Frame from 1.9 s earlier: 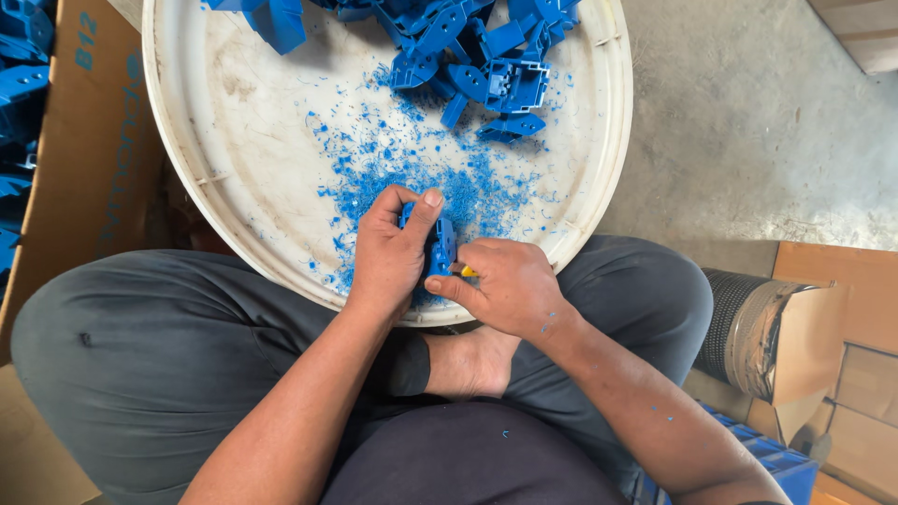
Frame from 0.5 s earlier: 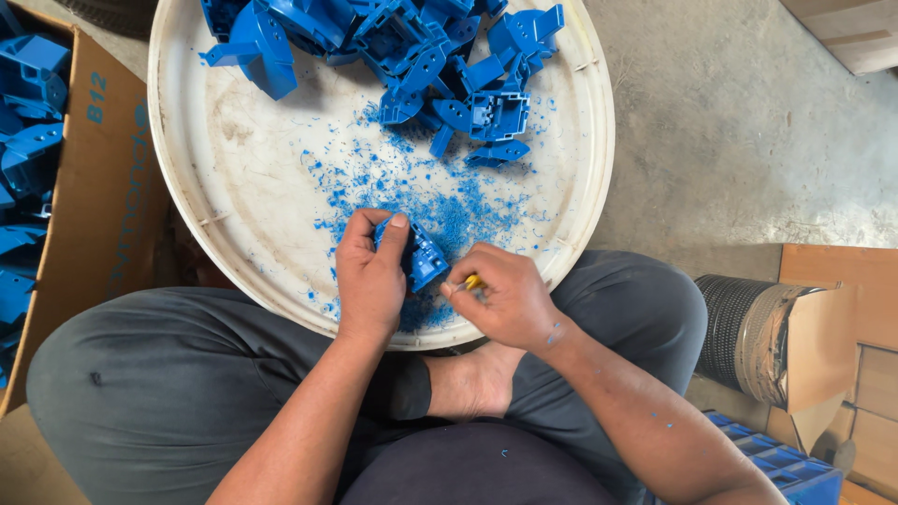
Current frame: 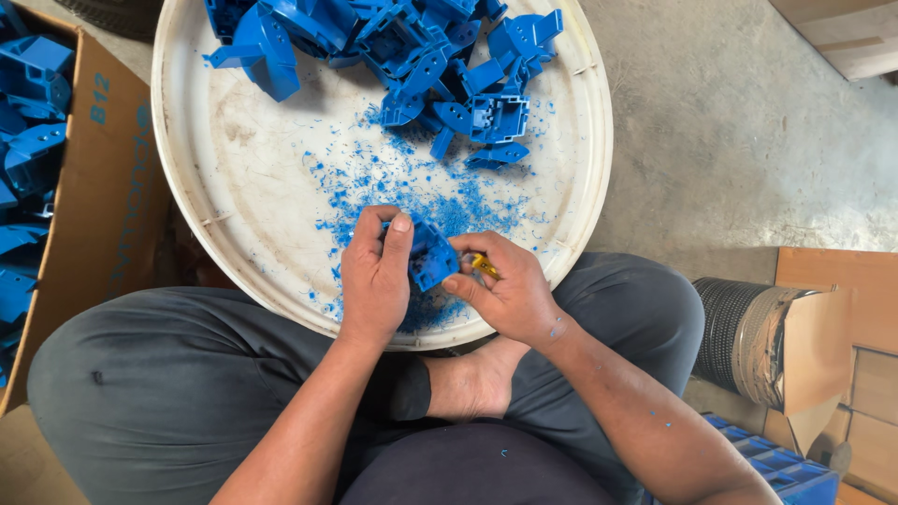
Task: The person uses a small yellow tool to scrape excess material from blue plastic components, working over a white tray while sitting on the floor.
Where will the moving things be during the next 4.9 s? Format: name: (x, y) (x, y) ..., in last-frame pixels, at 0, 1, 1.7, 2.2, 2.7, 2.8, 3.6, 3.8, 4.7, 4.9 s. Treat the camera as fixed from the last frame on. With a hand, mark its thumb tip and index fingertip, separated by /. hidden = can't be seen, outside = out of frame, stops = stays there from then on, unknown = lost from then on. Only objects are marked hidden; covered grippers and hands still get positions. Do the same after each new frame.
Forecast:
blue plastic housing: (431, 258) (435, 268) (436, 265) (440, 276) (441, 282) (441, 282) (444, 285) (443, 282) (440, 265) (435, 265)
yellow utility knife: (483, 264) (464, 284) (477, 256) (472, 259) (467, 262) (467, 263) (468, 272) (466, 283) (466, 283) (482, 262)
left hand: (402, 218)/(405, 226) (406, 216)/(413, 240) (424, 222)/(398, 241) (434, 232)/(430, 245) (440, 239)/(424, 253) (439, 239)/(423, 253) (443, 241)/(420, 259) (442, 239)/(419, 257) (425, 227)/(417, 229) (414, 225)/(432, 223)
right hand: (441, 290)/(451, 244) (433, 301)/(470, 287) (456, 267)/(461, 272) (438, 311)/(459, 261) (431, 331)/(460, 263) (431, 330)/(459, 262) (429, 326)/(476, 287) (427, 320)/(468, 291) (433, 295)/(467, 291) (450, 275)/(474, 276)

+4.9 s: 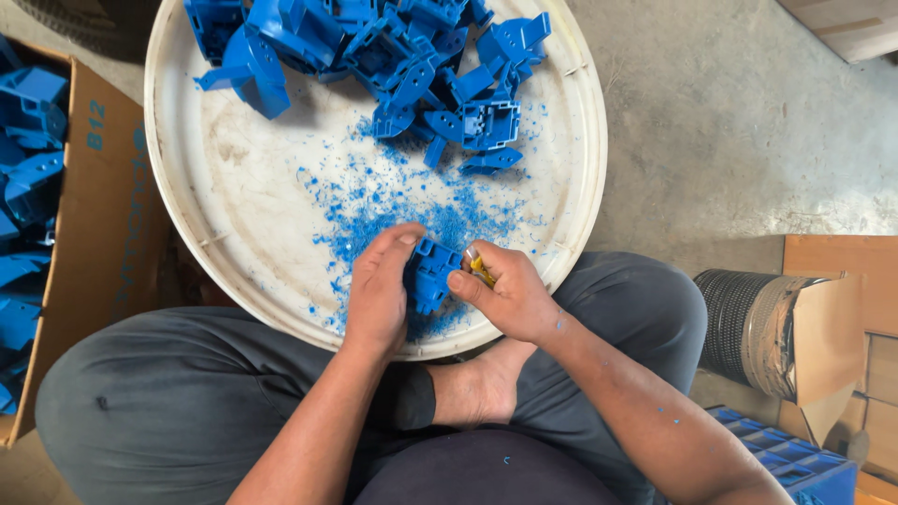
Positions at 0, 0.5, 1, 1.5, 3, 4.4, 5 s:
yellow utility knife: (478, 267) (470, 266) (468, 269) (468, 267) (461, 267) (463, 260) (459, 272)
left hand: (409, 233)/(426, 231) (417, 234)/(429, 257) (418, 237)/(432, 260) (419, 238)/(430, 262) (414, 238)/(421, 263) (414, 236)/(416, 267) (415, 237)/(418, 270)
right hand: (447, 281)/(471, 281) (436, 297)/(464, 268) (433, 296)/(463, 274) (433, 301)/(464, 274) (427, 295)/(461, 267) (429, 291)/(463, 262) (430, 292)/(465, 277)

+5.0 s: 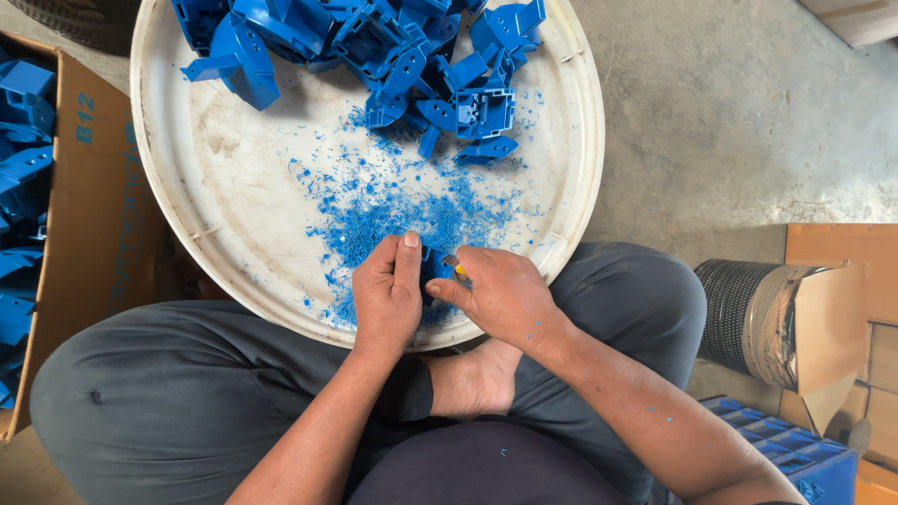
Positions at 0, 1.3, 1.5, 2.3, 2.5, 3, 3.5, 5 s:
left hand: (413, 236)/(417, 268) (427, 255)/(424, 248) (428, 253)/(425, 248) (427, 239)/(425, 260) stops
right hand: (430, 290)/(465, 274) (429, 290)/(466, 283) (432, 285)/(465, 284) (424, 332)/(455, 270) (422, 327)/(455, 266) stops

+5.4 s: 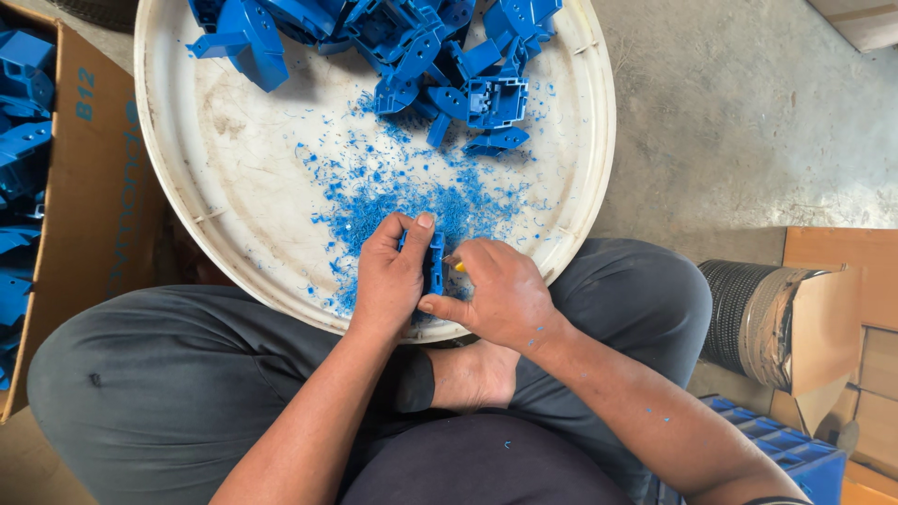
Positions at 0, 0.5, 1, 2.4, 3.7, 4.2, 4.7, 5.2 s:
yellow utility knife: (460, 267) (458, 269) (456, 277) (465, 270) (488, 281) (464, 260) stops
left hand: (427, 218)/(426, 248) (429, 221)/(430, 248) (424, 214)/(424, 244) (389, 217)/(402, 226) (408, 205)/(416, 231) (408, 205)/(414, 232) (416, 208)/(419, 233) (419, 209)/(421, 235)
right hand: (421, 309)/(457, 266) (421, 322)/(458, 266) (418, 312)/(461, 279) (432, 274)/(464, 280) (455, 280)/(466, 267) (434, 290)/(455, 257) (435, 289)/(458, 261) (431, 298)/(458, 262)

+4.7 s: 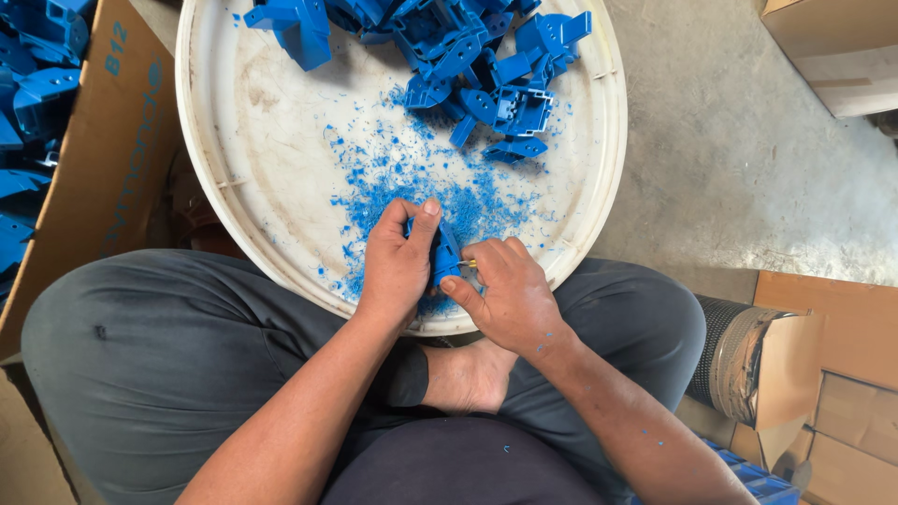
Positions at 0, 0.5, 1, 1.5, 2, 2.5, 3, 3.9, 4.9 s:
blue plastic housing: (443, 255) (445, 258) (447, 268) (451, 263) (458, 291) (434, 300) (446, 275) (481, 267) (494, 271)
yellow utility knife: (471, 262) (476, 262) (469, 277) (484, 278) (510, 298) (502, 298) (499, 270) (489, 301) (494, 307)
left hand: (433, 203)/(431, 229) (434, 205)/(432, 231) (450, 214)/(434, 242) (449, 205)/(444, 235) (470, 230)/(468, 255) (447, 235)/(436, 262) (410, 233)/(438, 257) (478, 200)/(464, 217) (488, 207)/(479, 225)
right hand: (441, 285)/(465, 261) (437, 294)/(466, 262) (438, 306)/(474, 281) (442, 310)/(471, 278) (461, 324)/(486, 281) (478, 262)/(466, 260) (485, 280)/(457, 244) (503, 324)/(459, 304) (501, 330)/(481, 294)

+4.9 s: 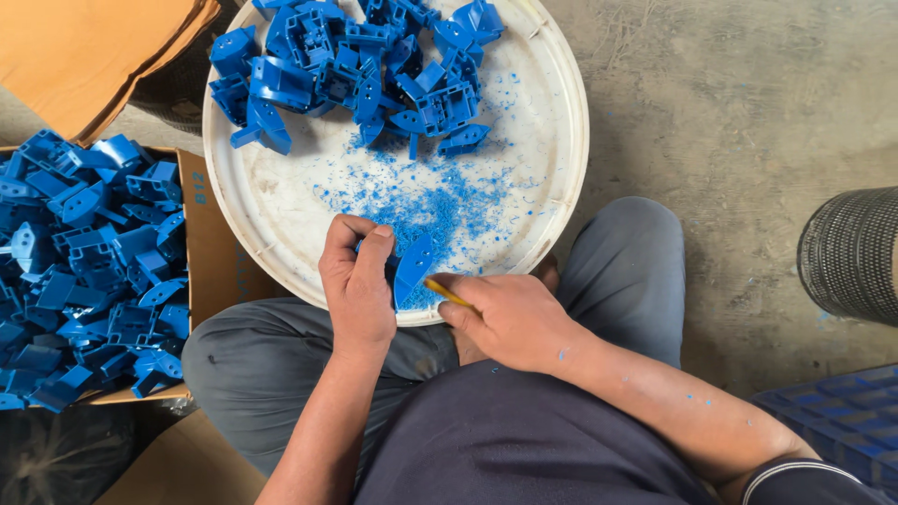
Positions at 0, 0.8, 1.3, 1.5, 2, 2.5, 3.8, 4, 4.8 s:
yellow utility knife: (448, 293) (447, 283) (438, 287) (443, 282) (442, 279) (440, 286) (435, 302) (431, 312) (439, 306)
left hand: (382, 229)/(381, 243) (383, 231)/(381, 247) (385, 235)/(381, 250) (382, 235)/(379, 249) (385, 238)/(378, 227) (395, 232)/(388, 252) (388, 245)/(382, 260) stops
right hand: (450, 310)/(440, 287) (449, 304)/(440, 273) (445, 305)/(441, 287) (448, 300)/(445, 284) (450, 296)/(451, 304) (451, 298)/(454, 301) (445, 321)/(441, 324) (442, 320)/(442, 328) (447, 324)/(439, 302)

